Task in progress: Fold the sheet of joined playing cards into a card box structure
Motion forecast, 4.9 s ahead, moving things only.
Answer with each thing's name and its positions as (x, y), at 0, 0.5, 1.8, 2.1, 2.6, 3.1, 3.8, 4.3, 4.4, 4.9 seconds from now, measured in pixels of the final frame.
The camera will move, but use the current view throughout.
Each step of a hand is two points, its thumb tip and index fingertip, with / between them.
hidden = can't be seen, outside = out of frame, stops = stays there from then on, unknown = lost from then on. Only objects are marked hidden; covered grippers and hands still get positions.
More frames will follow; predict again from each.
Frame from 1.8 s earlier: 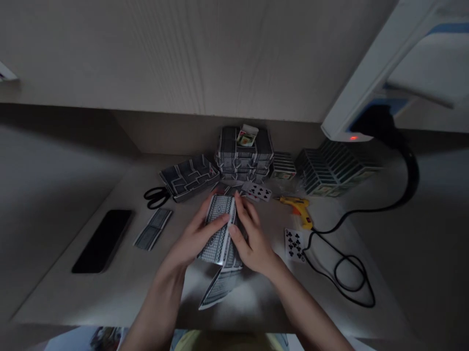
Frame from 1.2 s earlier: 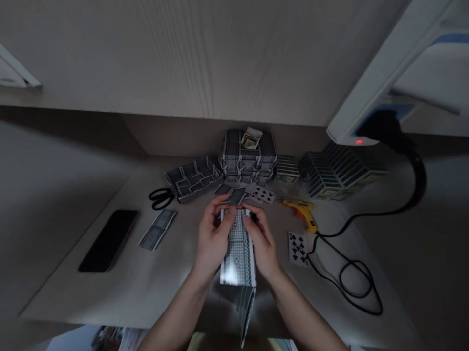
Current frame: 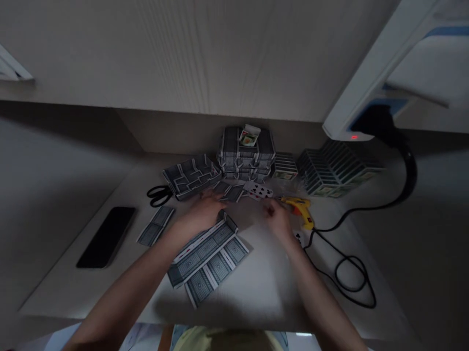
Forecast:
sheet of joined playing cards: (210, 259) hidden (228, 243) (228, 242) (227, 242) (226, 244) (223, 247) (222, 250) stops
single black-suit playing card: hidden hidden (252, 202) (250, 204) (247, 207) (246, 208) (245, 209) (247, 213) stops
right hand: (266, 209)/(261, 200) (266, 205)/(261, 194) (257, 207)/(261, 202) (256, 209)/(258, 205) (256, 211)/(254, 208) (252, 208)/(248, 208) (249, 211)/(247, 207) (250, 210)/(247, 210) (249, 210)/(246, 210) (246, 213)/(244, 213)

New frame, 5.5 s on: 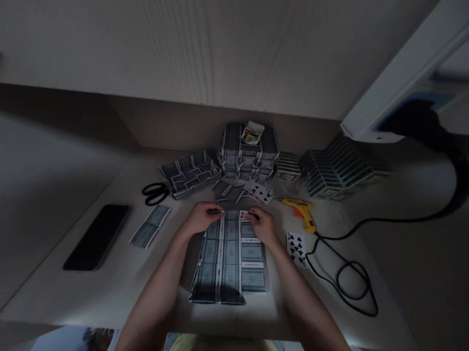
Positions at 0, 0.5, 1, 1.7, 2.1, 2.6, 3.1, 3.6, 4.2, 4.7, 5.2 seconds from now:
sheet of joined playing cards: (226, 257) (234, 248) (233, 249) (233, 254) (233, 257) (234, 258) (234, 258) (234, 259) (234, 260) (230, 261) (228, 260)
single black-suit playing card: (246, 215) (245, 206) (245, 210) (234, 212) (234, 214) (235, 215) (233, 215) (235, 216) (237, 218) (235, 215) (234, 215)
right hand: (246, 215)/(245, 214) (248, 216)/(247, 215) (246, 214)/(244, 214) (241, 229)/(240, 208) (246, 214)/(241, 214) (242, 212)/(243, 216) (241, 215)/(241, 215) stops

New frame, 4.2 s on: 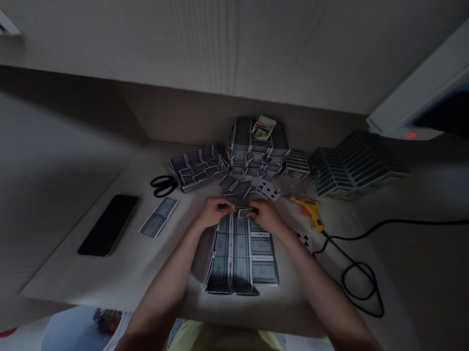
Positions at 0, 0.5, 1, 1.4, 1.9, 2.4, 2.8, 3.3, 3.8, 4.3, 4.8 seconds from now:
sheet of joined playing cards: (239, 253) (236, 254) (234, 254) (234, 254) (242, 234) (238, 263) (234, 266) (234, 263) (234, 220) stops
single black-suit playing card: (243, 213) (241, 210) (240, 210) (241, 211) (233, 198) (231, 207) (229, 216) (231, 212) hidden hidden hidden
left hand: (235, 210)/(235, 208) (234, 208)/(234, 207) (234, 208)/(234, 207) (233, 208)/(233, 207) (223, 199)/(225, 196) (229, 224)/(237, 217) (228, 214)/(225, 217) (230, 210)/(225, 213) (216, 196)/(217, 183) (218, 206)/(220, 187) (217, 205)/(221, 185)
right hand: (248, 215)/(250, 215) (248, 212)/(247, 211) (246, 212)/(246, 214) (244, 212)/(247, 216) (257, 211)/(260, 195) (248, 224)/(245, 216) (245, 227)/(239, 223) (249, 221)/(244, 221) (261, 210)/(260, 203) (262, 206)/(262, 204) (263, 205)/(264, 207)

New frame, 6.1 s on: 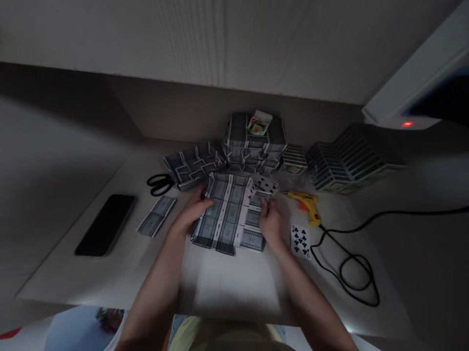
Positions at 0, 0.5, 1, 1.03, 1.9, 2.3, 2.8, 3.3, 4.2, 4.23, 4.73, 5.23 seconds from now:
sheet of joined playing cards: (229, 214) (229, 213) (228, 213) (229, 213) (234, 249) (233, 249) (233, 250) (233, 253) (232, 266) (232, 266) (230, 270) (232, 270)
right hand: (263, 201)/(263, 202) (265, 201)/(264, 202) (254, 209)/(259, 198) (253, 211)/(259, 198) (252, 215)/(246, 207) (252, 217)/(249, 202) (251, 215)/(249, 203) (258, 207)/(247, 202) (249, 216)/(248, 215) (248, 216)/(248, 215) (247, 216)/(244, 216) (246, 218)/(243, 223)

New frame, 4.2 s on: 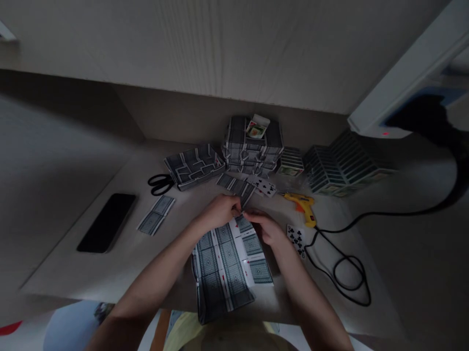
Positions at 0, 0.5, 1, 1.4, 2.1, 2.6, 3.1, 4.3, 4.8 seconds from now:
single black-suit playing card: (230, 208) (229, 211) (234, 213) (238, 217) (239, 217) (237, 214) hidden hidden (232, 213)

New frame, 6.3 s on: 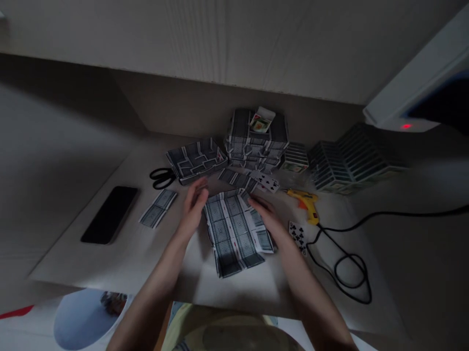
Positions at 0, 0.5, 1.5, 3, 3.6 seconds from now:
sheet of joined playing cards: (237, 231) (235, 227) (233, 236) (233, 240) (235, 237)
right hand: (251, 201)/(247, 195) (254, 198)/(247, 194) (251, 211)/(248, 196) (251, 201)/(242, 200) (261, 200)/(251, 192)

